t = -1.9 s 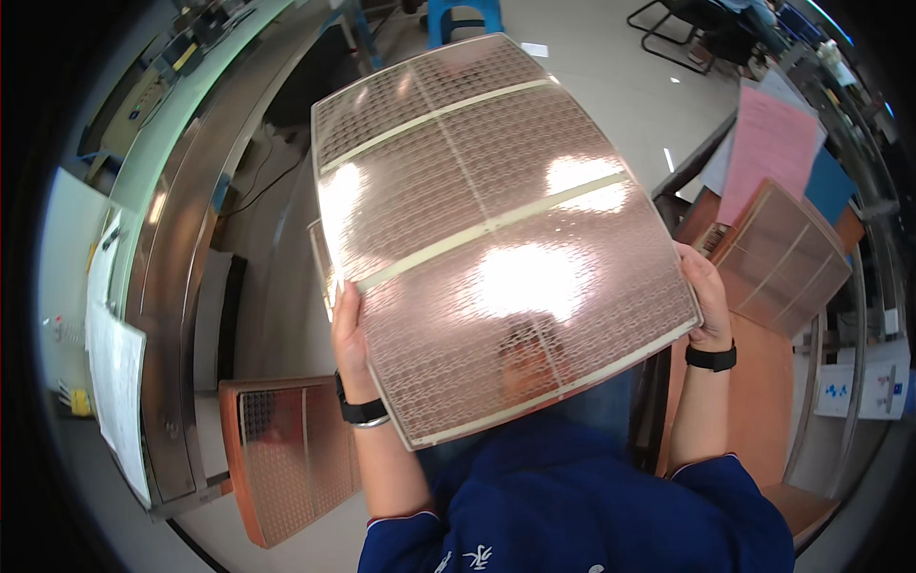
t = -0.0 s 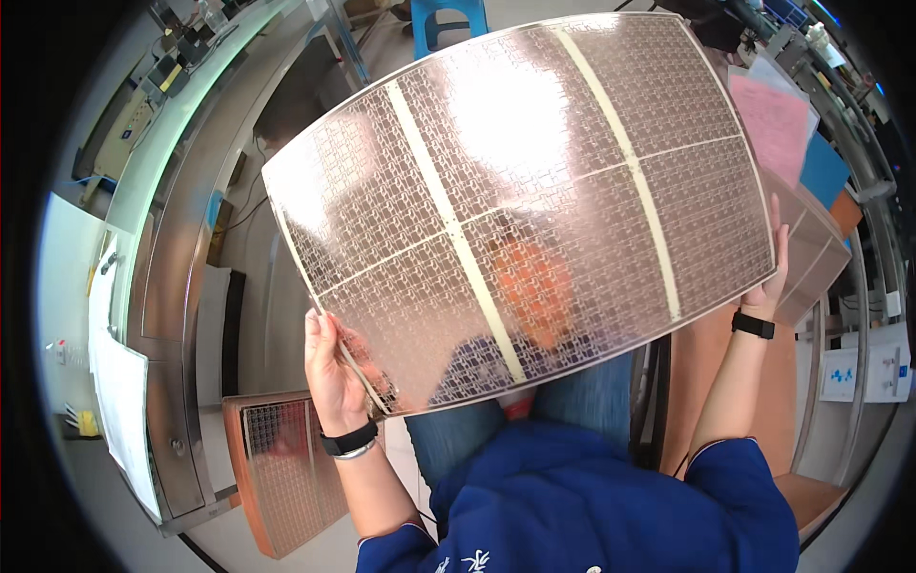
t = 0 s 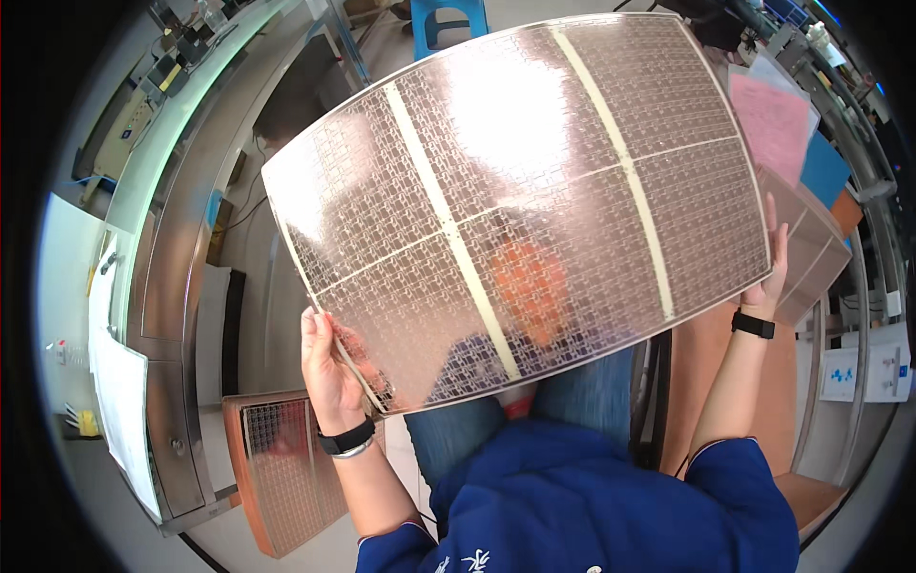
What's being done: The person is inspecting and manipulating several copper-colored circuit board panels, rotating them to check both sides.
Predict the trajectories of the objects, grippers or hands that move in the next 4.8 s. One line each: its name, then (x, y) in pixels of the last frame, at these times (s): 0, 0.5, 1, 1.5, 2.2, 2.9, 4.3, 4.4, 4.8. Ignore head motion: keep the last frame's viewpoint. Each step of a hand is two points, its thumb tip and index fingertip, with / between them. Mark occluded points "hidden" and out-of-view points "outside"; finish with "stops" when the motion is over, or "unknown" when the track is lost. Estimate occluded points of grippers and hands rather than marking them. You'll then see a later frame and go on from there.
copper circuit board panel: (524, 199) (510, 228) (518, 239) (506, 239) (515, 285) (446, 191) (522, 216) stops
left hand: (321, 316)/(321, 307) (307, 327)/(310, 318) (299, 337)/(303, 328) (288, 348)/(293, 344) (270, 315)/(281, 284) (344, 329)/(354, 289) (405, 300)/(401, 267) (392, 302)/(390, 268) (368, 314)/(368, 282)
right hand: (784, 225)/(763, 195) (730, 225)/(711, 205) (716, 239)/(700, 227) (715, 257)/(703, 243) (726, 253)/(718, 228) (675, 230)/(664, 224) (694, 235)/(669, 219) (686, 233)/(661, 216) (681, 245)/(655, 226)

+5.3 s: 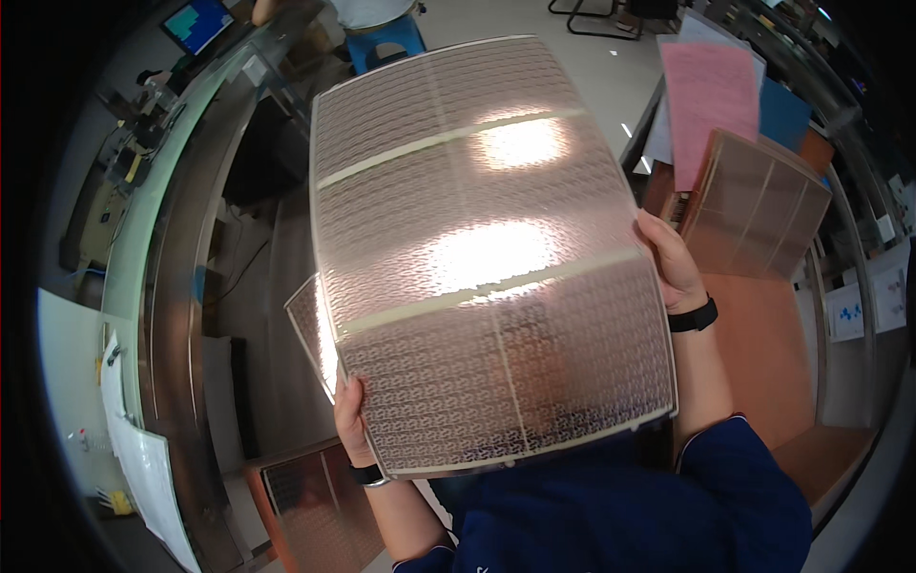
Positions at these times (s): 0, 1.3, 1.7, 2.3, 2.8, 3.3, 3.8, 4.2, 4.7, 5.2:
copper circuit board panel: (484, 258) (405, 257) (461, 224) (450, 195) (508, 128) (777, 211) (753, 313) (767, 220) (763, 205) (748, 211)
copper circuit board panel: (309, 327) (309, 327) (309, 327) (309, 327) (309, 327) (309, 327) (309, 327) (309, 327) (469, 274) (444, 294)
left hand: (339, 376)/(355, 344) (309, 394)/(311, 375) (308, 403)/(305, 384) (295, 411)/(291, 393) (323, 386)/(317, 365) (360, 358)/(364, 332) (347, 352)/(351, 328) (353, 354)/(354, 331) (318, 380)/(317, 363) (341, 408)/(345, 404)
right hand: (639, 215)/(608, 209) (689, 239)/(680, 204) (672, 248)/(662, 212) (672, 258)/(666, 213) (614, 324)/(593, 266) (855, 323)/(856, 306) (813, 335)/(807, 335) (703, 220)/(731, 217) (685, 220)/(722, 212) (621, 253)/(622, 233)

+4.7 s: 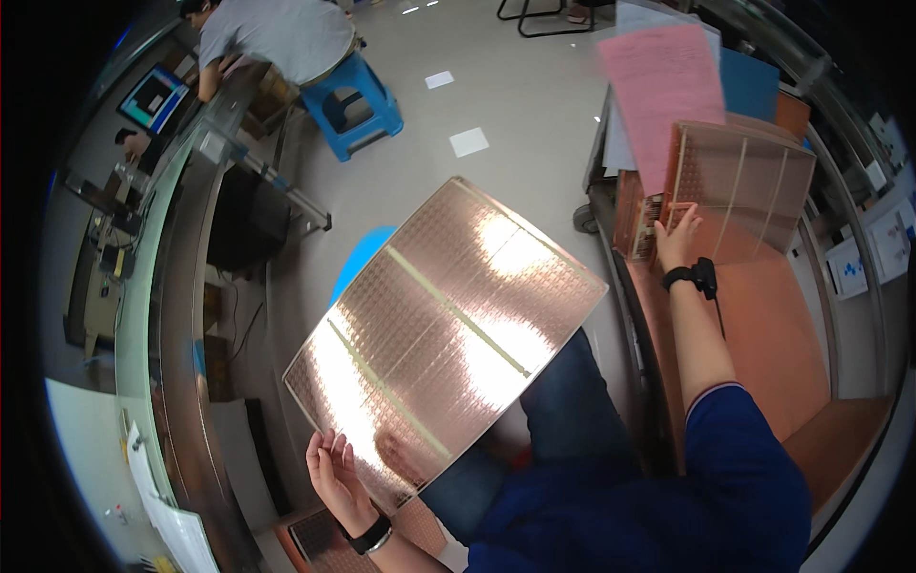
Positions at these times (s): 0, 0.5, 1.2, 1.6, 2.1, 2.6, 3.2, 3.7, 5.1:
copper circuit board panel: (737, 191) (718, 214) stops
copper circuit board panel: (437, 332) (437, 346) (453, 299) (400, 298) (408, 298) (438, 302) (431, 319) (425, 334) (475, 314)
left hand: (320, 450)/(317, 433) (349, 466)/(353, 461) (324, 466)/(320, 444) (278, 476)/(274, 446) (330, 445)/(321, 415) (330, 432)/(329, 403) (327, 436)/(328, 413) (323, 443)/(335, 419) (315, 455)/(316, 442)
right hand: (658, 219)/(697, 202) (591, 276)/(590, 254) (673, 235)/(651, 227) (635, 276)/(611, 266) (613, 236)/(571, 226) (584, 260)/(558, 255) (581, 285)/(556, 275) (596, 284)/(558, 293) (691, 209)/(654, 188)

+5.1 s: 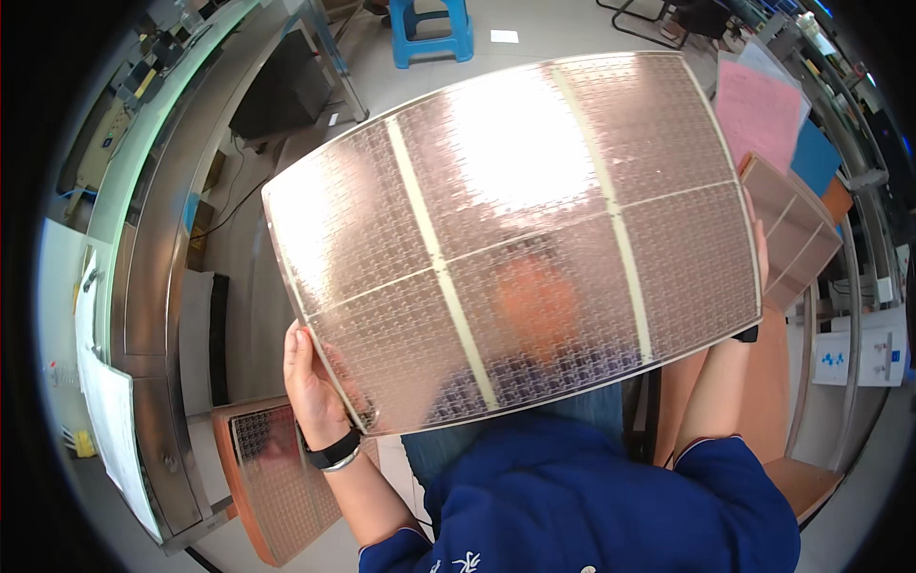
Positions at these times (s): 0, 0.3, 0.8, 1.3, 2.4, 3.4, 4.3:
copper circuit board panel: (518, 241) (514, 249) (518, 249) (512, 244) (469, 293) (484, 212) (501, 225)
left hand: (301, 330)/(307, 314) (301, 339)/(309, 327) (292, 347)/(292, 336) (283, 351)/(286, 340) (266, 344)/(291, 308) (382, 312)/(398, 283) (376, 314)/(383, 290)
right hand: (758, 221)/(733, 192) (733, 218)/(711, 192) (718, 216)/(689, 195) (707, 227)/(688, 198) (698, 228)/(682, 217) (701, 200)/(658, 185) (663, 217)/(633, 187)

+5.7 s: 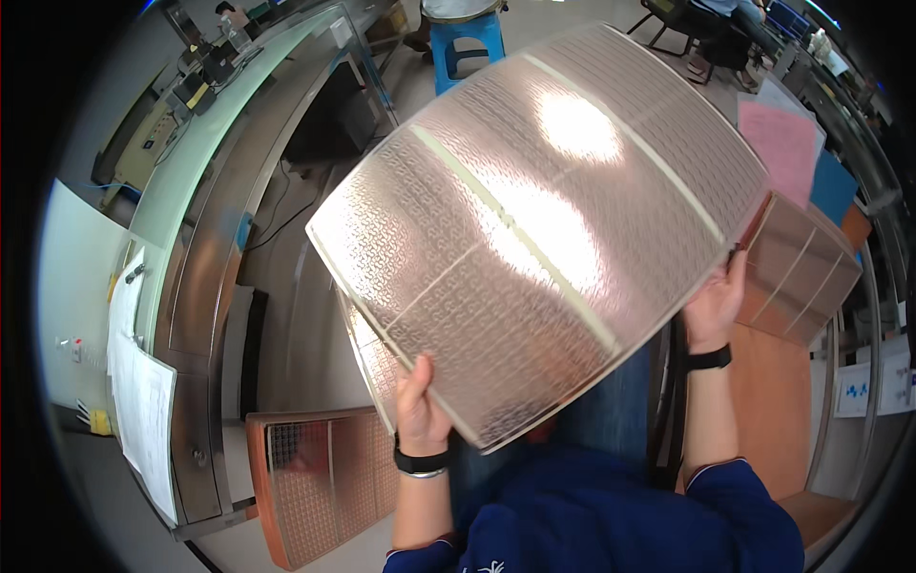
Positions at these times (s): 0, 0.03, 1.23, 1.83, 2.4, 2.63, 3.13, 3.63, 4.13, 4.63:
copper circuit board panel: (537, 222) (537, 230) (506, 235) (535, 253) (536, 249) (528, 246) (537, 265) (534, 267) (534, 270) (547, 252)
left hand: (418, 360)/(427, 336) (405, 362)/(415, 340) (396, 345)/(420, 329) (411, 350)/(432, 350) (402, 354)/(418, 335) (392, 347)/(405, 329) (401, 326)/(430, 291) (401, 316)/(428, 285) (390, 322)/(400, 295) (356, 346)/(393, 310)
right hand: (733, 263)/(699, 237) (750, 252)/(722, 226) (730, 269)/(696, 252) (702, 313)/(685, 280) (705, 327)/(684, 309) (704, 306)/(681, 279) (684, 255)/(661, 238) (682, 250)/(656, 236) (677, 248)/(648, 235) (677, 245)/(654, 223)

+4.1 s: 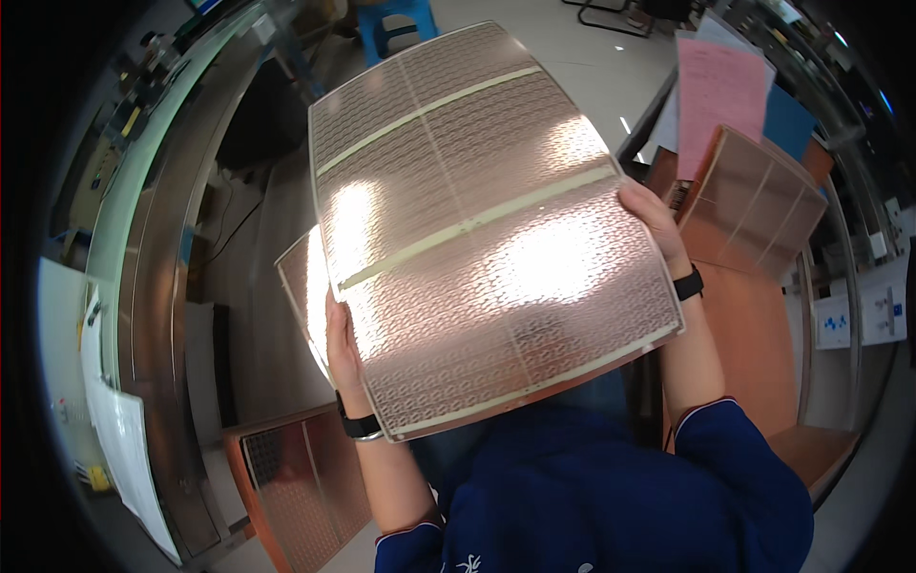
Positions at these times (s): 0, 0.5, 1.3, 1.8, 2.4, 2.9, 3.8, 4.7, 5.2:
copper circuit board panel: (472, 226) (481, 204) (474, 218) (438, 192) (504, 261) (487, 238) (472, 185) (769, 254) (743, 299)
left hand: (335, 306)/(343, 277) (302, 336)/(334, 292) (302, 355)/(301, 338) (266, 368)/(260, 358) (299, 348)/(295, 315) (326, 327)/(325, 294) (300, 354)/(279, 327) (378, 305)/(374, 274) (352, 302)/(351, 281)
right hand: (624, 184)/(591, 174) (624, 180)/(596, 161) (764, 203)/(732, 174) (736, 177)/(727, 155) (712, 179)/(689, 158) (724, 208)/(704, 189) (698, 233)/(692, 203) (843, 328)/(845, 310) (811, 319)/(805, 318)

